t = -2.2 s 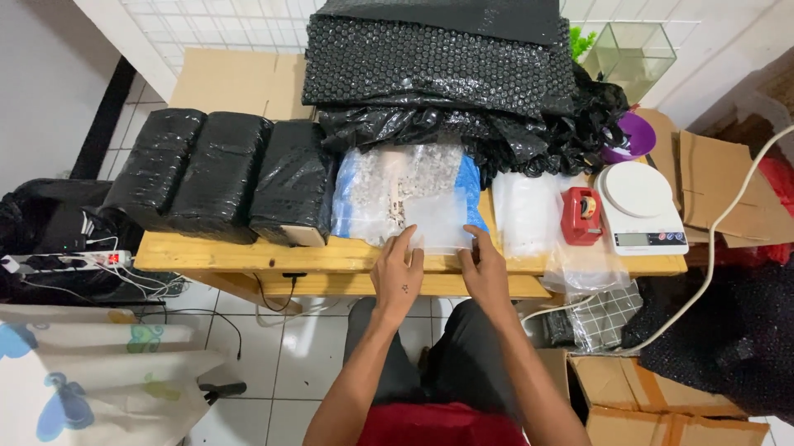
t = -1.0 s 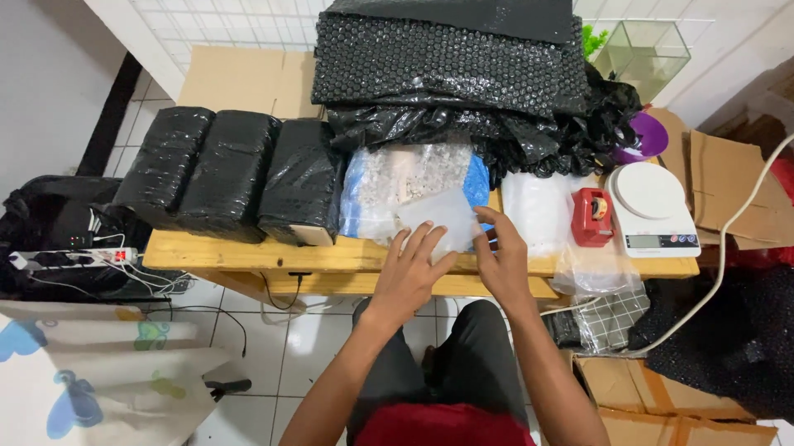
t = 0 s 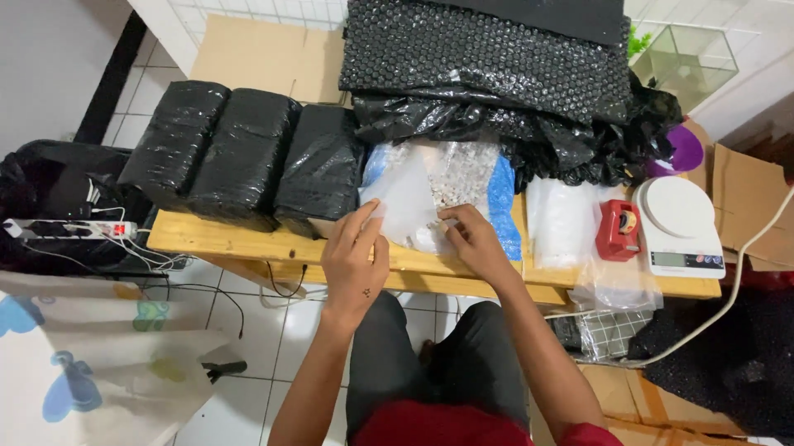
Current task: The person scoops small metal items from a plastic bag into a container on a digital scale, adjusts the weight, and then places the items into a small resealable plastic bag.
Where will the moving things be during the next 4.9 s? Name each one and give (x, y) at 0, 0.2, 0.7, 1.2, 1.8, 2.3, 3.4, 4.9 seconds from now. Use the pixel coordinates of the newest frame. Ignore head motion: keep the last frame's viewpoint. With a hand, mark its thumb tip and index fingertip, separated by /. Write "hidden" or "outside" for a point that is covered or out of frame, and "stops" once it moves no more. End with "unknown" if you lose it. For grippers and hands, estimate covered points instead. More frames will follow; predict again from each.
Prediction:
small clear plastic bag: (402, 198) (403, 205) (397, 194) (399, 196) (405, 204) (400, 206) (446, 182) (437, 189)
pale pink plastic scoop: (427, 159) (427, 159) (427, 159) (427, 159) (472, 168) (446, 187) (546, 191) (518, 201)
left hand: (376, 228)/(384, 216) (372, 228)/(383, 216) (374, 220)/(378, 198) (376, 219)/(379, 189) (382, 229)/(380, 198) (380, 231)/(378, 197) (423, 191)/(434, 168) (431, 189)/(439, 157)
right hand: (448, 227)/(439, 214) (437, 211)/(434, 208) (426, 195)/(433, 182) (477, 202)/(468, 185) (464, 202)/(458, 180) (464, 193)/(453, 183) (570, 196)/(548, 186) (499, 195)/(479, 178)

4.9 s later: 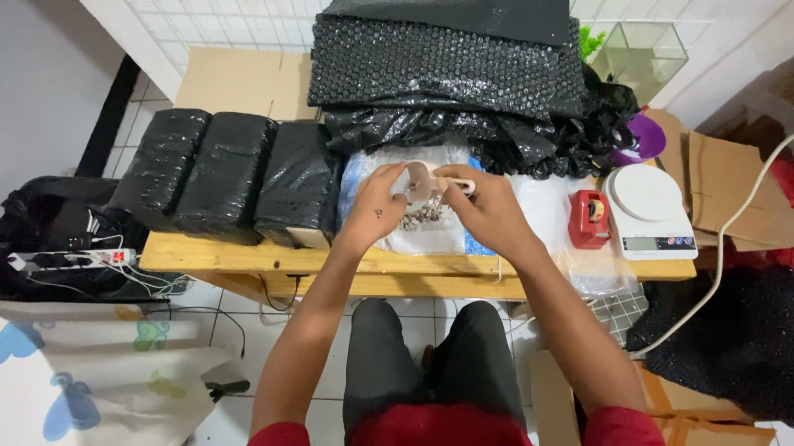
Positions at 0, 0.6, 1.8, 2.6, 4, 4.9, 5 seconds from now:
small clear plastic bag: (403, 191) (410, 173) (407, 163) (426, 183) (426, 197) (427, 186) (428, 184)
pale pink plastic scoop: (424, 183) (478, 181) (424, 205) (482, 198) (453, 183) (480, 193) (470, 209)
left hand: (397, 191)/(404, 161) (393, 180)/(398, 149) (390, 169)/(397, 132) (406, 190)/(413, 162) (415, 197)/(420, 168) (403, 188)/(404, 173) (403, 183)/(406, 166)
right hand: (453, 189)/(433, 175) (513, 193)/(501, 184) (453, 213)/(442, 205) (534, 206)/(516, 196) (480, 185)/(468, 180) (512, 206)/(500, 194) (499, 217)/(487, 207)

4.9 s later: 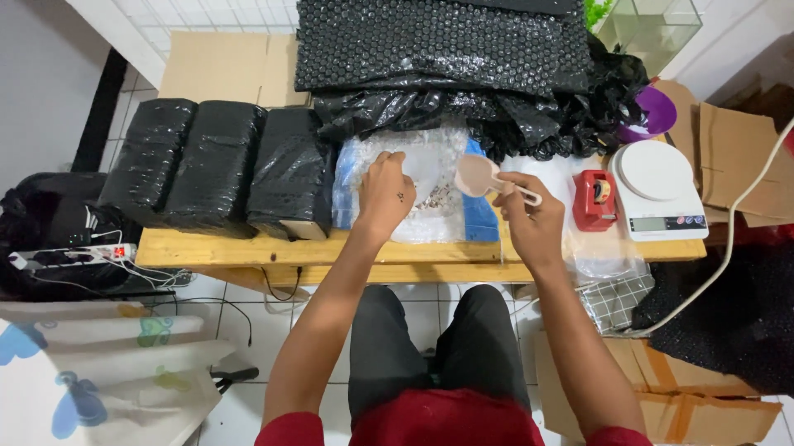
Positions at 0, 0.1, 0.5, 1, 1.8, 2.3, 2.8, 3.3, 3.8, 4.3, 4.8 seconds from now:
small clear plastic bag: (424, 171) (426, 169) (426, 158) (436, 157) (428, 154) (424, 170) (418, 171) (418, 169) (419, 174) (417, 158) (411, 153)
pale pink plastic scoop: (480, 177) (470, 194) (431, 205) (413, 209) (439, 202) (480, 182) (455, 157) (453, 156) (437, 158) (472, 151) (437, 204)
left hand: (399, 174)/(400, 158) (399, 169)/(402, 150) (401, 161)/(408, 132) (411, 160)/(419, 127) (404, 153)/(410, 122) (404, 176)/(413, 150) (405, 175)/(408, 144) (408, 174)/(412, 141) (409, 169)/(412, 140) (398, 166)/(401, 135) (394, 164)/(396, 131)
right hand: (513, 190)/(501, 178) (500, 201)/(487, 191) (455, 208)/(444, 202) (420, 206)/(413, 198) (481, 209)/(465, 202) (533, 187)/(513, 178) (501, 159)/(485, 155) (488, 155)/(474, 153) (460, 168)/(442, 152) (503, 171)/(493, 158) (466, 205)/(455, 200)

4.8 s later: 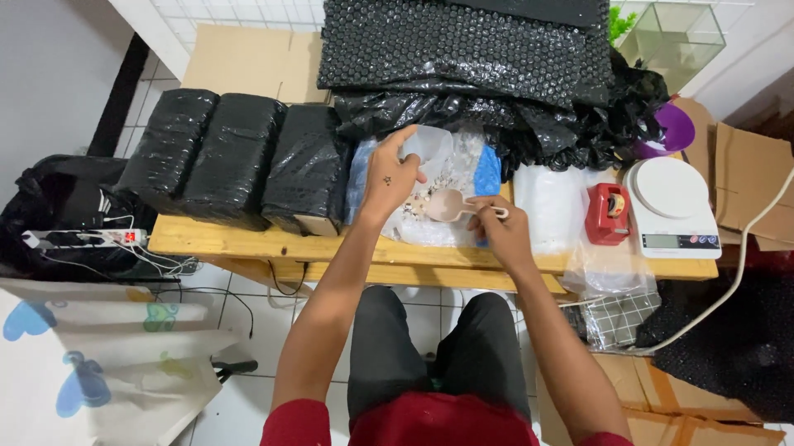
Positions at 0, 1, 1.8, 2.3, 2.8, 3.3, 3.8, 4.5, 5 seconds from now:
small clear plastic bag: (428, 154) (435, 149) (430, 168) (423, 172) (420, 176) (415, 177) (422, 159) (408, 150) (407, 146)
pale pink plastic scoop: (449, 206) (435, 203) (480, 179) (454, 161) (438, 170) (430, 174) (473, 201) (423, 194) (438, 184)
left hand: (410, 163)/(414, 131) (416, 160)/(423, 121) (411, 177)/(416, 145) (411, 174)/(413, 144) (410, 175)/(411, 145) (407, 177)/(407, 145) (406, 169)/(407, 133) (391, 162)/(387, 121) (388, 160)/(386, 120)
right hand: (478, 208)/(468, 203) (473, 215)/(461, 208) (528, 191)/(511, 181) (494, 166)/(482, 161) (465, 173)/(456, 166) (446, 183)/(431, 170) (503, 201)/(494, 196) (437, 187)/(430, 179) (475, 188)/(463, 180)

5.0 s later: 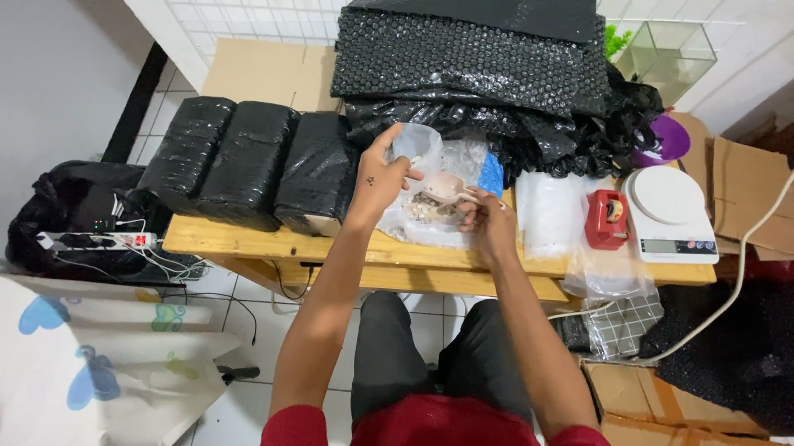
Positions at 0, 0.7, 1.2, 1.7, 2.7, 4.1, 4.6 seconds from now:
small clear plastic bag: (417, 151) (443, 177) (431, 184) (431, 171) (467, 180) (615, 236) (671, 244)
pale pink plastic scoop: (445, 188) (501, 169) (451, 170) (482, 174) (452, 192) stops
left hand: (399, 163)/(396, 127) (424, 187)/(432, 152) (417, 186)/(423, 151) (416, 179)/(425, 140) (442, 181)/(466, 143) (595, 218)/(604, 223) (643, 224)/(668, 221)
right hand: (480, 193)/(468, 186) (545, 182)/(529, 172) (468, 196)/(450, 173) (504, 198)/(504, 182) (505, 193)/(495, 178) (646, 238)/(635, 225) (740, 239)/(723, 233)

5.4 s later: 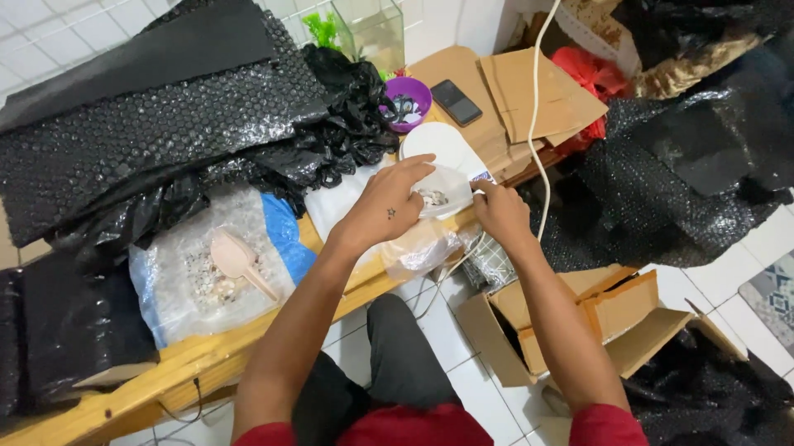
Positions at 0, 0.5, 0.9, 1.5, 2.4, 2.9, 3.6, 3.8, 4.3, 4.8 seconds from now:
small clear plastic bag: (442, 193) (457, 182) (452, 164) (451, 143) (443, 138) (444, 141) (445, 141) (446, 142) (428, 131) (415, 135)
left hand: (417, 192)/(435, 166) (430, 181)/(456, 155) (431, 160)/(461, 137) (433, 140)/(453, 119) (427, 123)/(438, 118) (424, 124)/(433, 116) (429, 126)/(436, 111) (434, 127)/(440, 117) (474, 283)/(459, 301) outside
right hand: (480, 198)/(471, 191) (501, 145)/(494, 140) (482, 160)/(475, 164) (476, 133)/(460, 124) (457, 120)/(445, 115) (466, 129)/(447, 123) (458, 125)/(442, 117) (458, 124)/(444, 118) (447, 113)/(431, 110) (322, 215)/(312, 214)

